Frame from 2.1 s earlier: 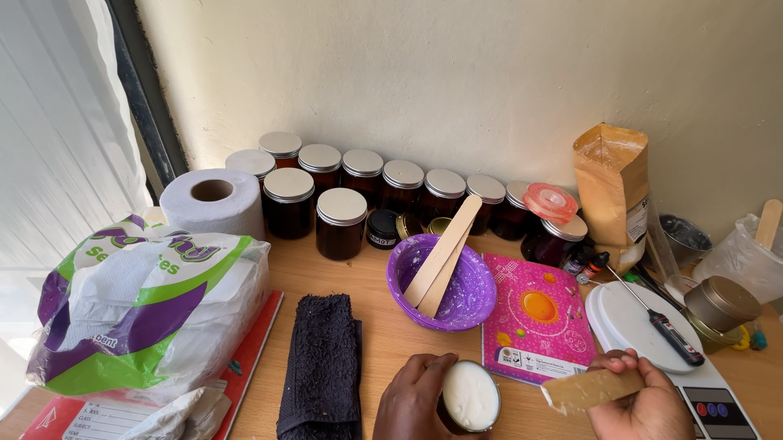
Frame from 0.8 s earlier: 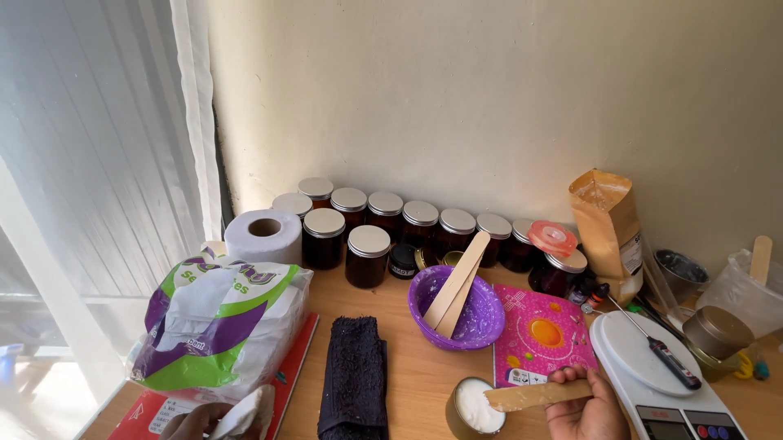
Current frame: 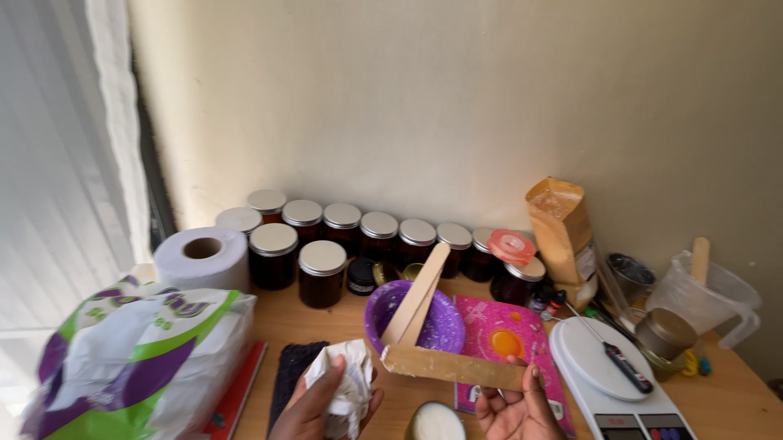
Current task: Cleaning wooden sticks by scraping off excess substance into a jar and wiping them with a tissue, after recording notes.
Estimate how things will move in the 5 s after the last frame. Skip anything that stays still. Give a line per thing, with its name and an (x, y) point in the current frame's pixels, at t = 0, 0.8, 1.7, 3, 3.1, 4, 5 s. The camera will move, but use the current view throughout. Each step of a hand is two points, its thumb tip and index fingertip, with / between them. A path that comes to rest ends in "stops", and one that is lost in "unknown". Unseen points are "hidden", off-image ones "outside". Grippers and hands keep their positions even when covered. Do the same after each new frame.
flat wooden stick: (456, 368) (439, 403) (475, 365) (472, 365) (473, 367) (448, 341) (448, 341)
flat wooden stick: (416, 293) (416, 293) (416, 293) (416, 293) (416, 293) (416, 293) (529, 305)
crumpled white tissue: (344, 383) (349, 399) (325, 393) (330, 395) (339, 396) (329, 397) (243, 433)
left hand: (340, 358)/(337, 348) (334, 361)/(349, 377) (358, 367)/(339, 387) (338, 377)/(331, 373) (345, 383)/(343, 375) (338, 383)/(348, 385) (260, 408)/(266, 405)
right hand: (535, 367)/(511, 357) (505, 410)/(507, 397) (562, 361)/(529, 357) (541, 380)/(531, 355) (539, 380)/(528, 356) (494, 277)/(485, 281) (589, 322)/(588, 317)

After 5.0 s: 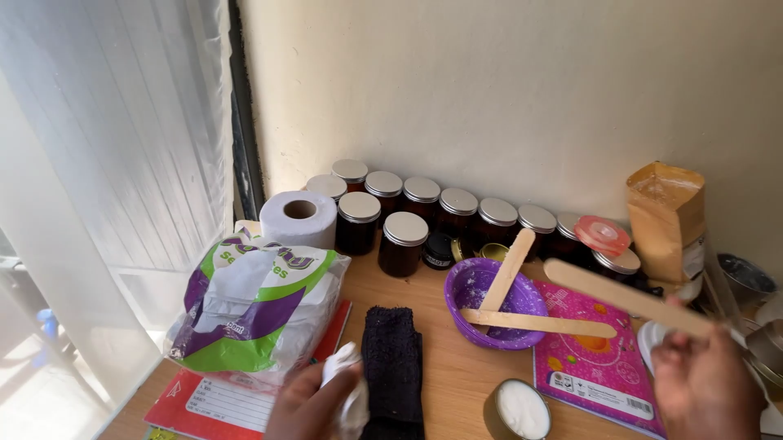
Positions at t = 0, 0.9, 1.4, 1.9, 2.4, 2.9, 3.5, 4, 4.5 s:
flat wooden stick: (630, 299) (597, 423) (598, 402) (599, 401) (597, 396) (596, 398) (595, 402) (600, 402) (602, 407)
crumpled white tissue: (346, 384) (306, 390) (303, 411) stops
left hand: (359, 364)/(361, 363) (295, 405)/(309, 373) (335, 401)/(308, 382) (534, 417)/(510, 372) (523, 387)/(511, 380) outside/(520, 378) outside/(518, 376) outside/(515, 376) outside/(522, 384)
right hand: (703, 326)/(702, 320) (642, 377)/(629, 377) (640, 377)/(628, 375) (641, 377)/(631, 376) (643, 374)/(637, 374) (637, 374)/(632, 375) (638, 374)/(634, 376) (654, 379)/(644, 376) (683, 391)/(671, 387)

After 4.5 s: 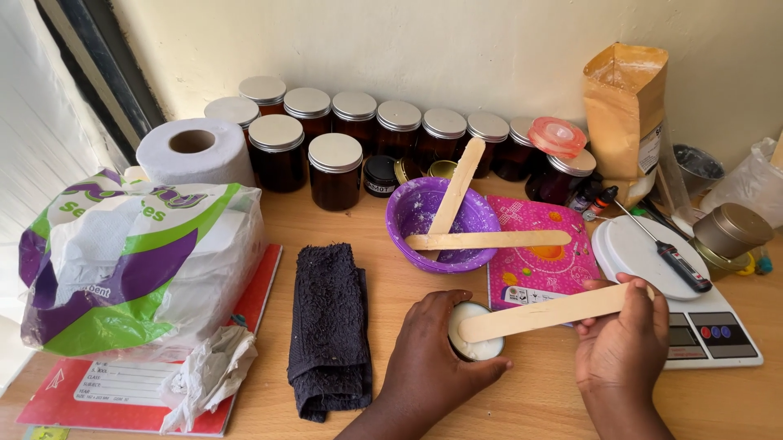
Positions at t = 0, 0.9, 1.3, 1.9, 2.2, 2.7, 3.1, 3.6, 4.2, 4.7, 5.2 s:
small round tin of white wax: (475, 334) (476, 335) (476, 337) (476, 337) (478, 336) (479, 338) (480, 338) (479, 338) (477, 339) (483, 348) (482, 345)
flat wooden stick: (553, 312) (547, 318) (597, 321) (576, 320) (588, 318) (552, 320) (599, 319) (557, 320) (555, 322) (602, 323) (601, 321)
left hand: (507, 367)/(470, 300) (510, 374)/(472, 292) (499, 372)/(472, 295) (499, 371)/(474, 305) (498, 372)/(474, 305) (500, 373)/(473, 306) (488, 373)/(471, 302) (499, 389)/(469, 305) (498, 385)/(471, 312) (497, 395)/(477, 313) (500, 392)/(475, 316)
right hand: (635, 282)/(623, 280) (619, 279)/(603, 279) (702, 288)/(683, 282) (655, 296)/(652, 288) (667, 296)/(658, 290) (628, 292)/(617, 291) (697, 292)/(682, 288) (627, 298)/(621, 293) (634, 295)/(623, 291) (706, 294)/(692, 292) (698, 291)/(685, 292)

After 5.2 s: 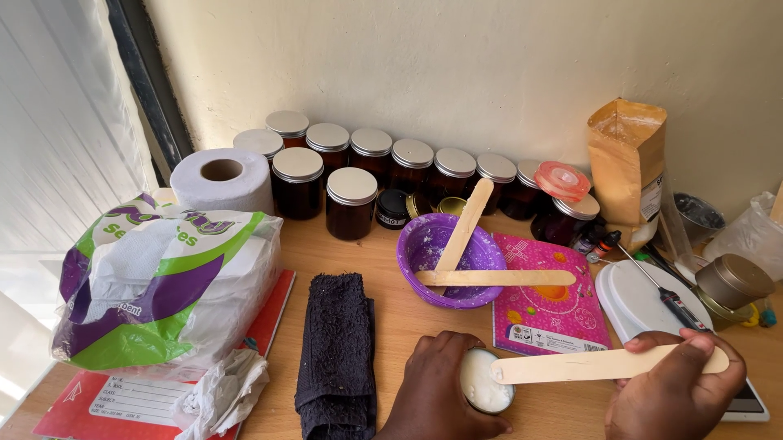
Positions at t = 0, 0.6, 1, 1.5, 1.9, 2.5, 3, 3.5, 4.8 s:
flat wooden stick: (606, 365) (620, 368) (569, 363) (605, 368) (602, 363) (596, 362) (565, 367) (599, 361) (591, 388)
left hand: (505, 431)/(482, 352) (506, 438)/(477, 335) (502, 432)/(481, 355) (505, 432)/(481, 351) (494, 426)/(479, 341) (507, 424)/(471, 348) (510, 424)/(472, 352) (510, 425)/(473, 349) (515, 425)/(477, 347)
right hand: (699, 342)/(687, 341) (714, 349)/(703, 343) (655, 336)/(647, 332) (696, 337)/(691, 333) (669, 345)/(665, 333) (679, 338)/(670, 334) (638, 337)/(631, 336) (698, 324)/(682, 319) (579, 371)/(555, 366)

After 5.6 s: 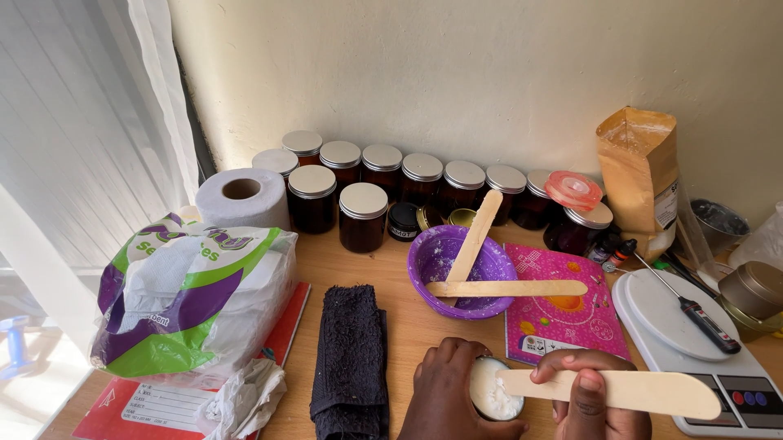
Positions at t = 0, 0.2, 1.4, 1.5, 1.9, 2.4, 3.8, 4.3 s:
flat wooden stick: (602, 389) (604, 381) (613, 369) (612, 368) (612, 369) (613, 368) (602, 358) (628, 361)
right hand: (589, 372)/(569, 367) (591, 364)/(568, 363) (608, 348)/(584, 353) (608, 349)/(584, 354) (609, 350)/(583, 354) (610, 350)/(583, 353) (621, 335)/(599, 339) (636, 339)/(612, 343)

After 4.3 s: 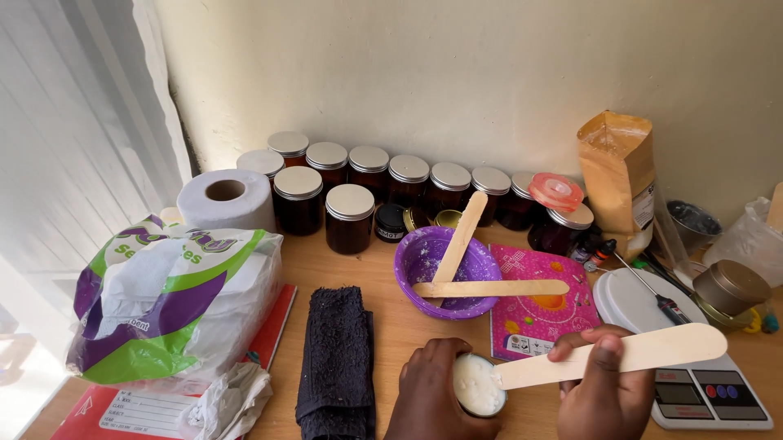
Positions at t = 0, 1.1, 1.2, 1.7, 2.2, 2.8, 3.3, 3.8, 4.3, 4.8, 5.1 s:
flat wooden stick: (606, 358) (597, 352) (602, 355) (620, 362) (601, 356) (604, 354) (565, 358) (596, 355) (552, 356) (590, 358) (565, 356)
left hand: (497, 426)/(468, 345) (519, 427)/(494, 354) (519, 427)/(496, 357) (512, 425)/(474, 340) (511, 426)/(479, 355) stops
right hand: (613, 336)/(591, 340) (619, 330)/(592, 331) (620, 336)/(591, 333) (635, 342)/(604, 339) (616, 334)/(595, 339) (614, 332)/(594, 334) (581, 331)/(561, 337) (612, 335)/(592, 336) (575, 333)/(555, 339) (606, 338)/(589, 340) (583, 336)/(564, 340)

